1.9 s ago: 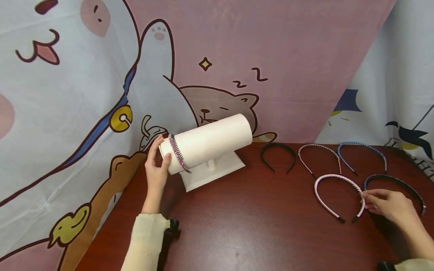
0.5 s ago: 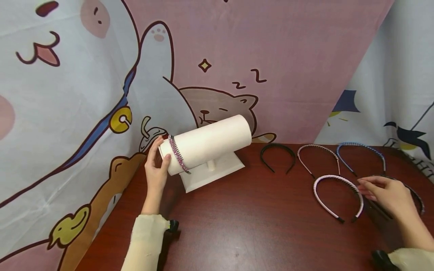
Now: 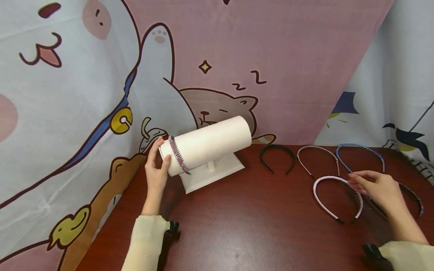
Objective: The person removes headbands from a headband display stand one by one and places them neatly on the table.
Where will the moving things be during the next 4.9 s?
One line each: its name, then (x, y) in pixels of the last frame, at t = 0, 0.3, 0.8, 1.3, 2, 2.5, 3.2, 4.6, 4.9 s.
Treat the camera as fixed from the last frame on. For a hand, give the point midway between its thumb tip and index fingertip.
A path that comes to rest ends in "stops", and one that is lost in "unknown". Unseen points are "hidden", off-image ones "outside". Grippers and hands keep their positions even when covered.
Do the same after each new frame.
right hand: (357, 175) (350, 174) (339, 170) (327, 168) (312, 169) (304, 172) (292, 171) (251, 173) (240, 174)

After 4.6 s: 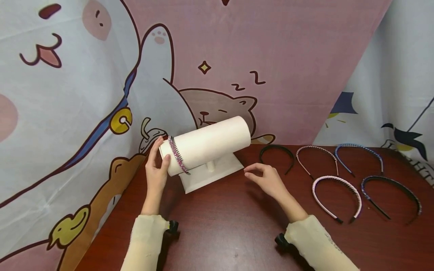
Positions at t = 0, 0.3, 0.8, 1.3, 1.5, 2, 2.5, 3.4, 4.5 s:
pink and purple beaded headband: (177, 155) (177, 155) (177, 155) (177, 155) (177, 155) (179, 155) (180, 151) (212, 137) (249, 122)
right hand: (250, 173) (240, 173) (220, 174) (198, 178) (194, 178) (191, 176) (195, 166) (222, 148) (256, 133)

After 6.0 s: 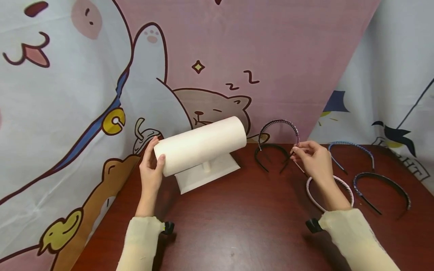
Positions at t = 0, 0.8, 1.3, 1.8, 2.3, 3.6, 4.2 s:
pink and purple beaded headband: (279, 139) (280, 153) (281, 161) (281, 170) (280, 182) (281, 190) (281, 192)
right hand: (300, 147) (303, 161) (305, 169) (305, 178) (304, 188) (306, 196) (306, 197)

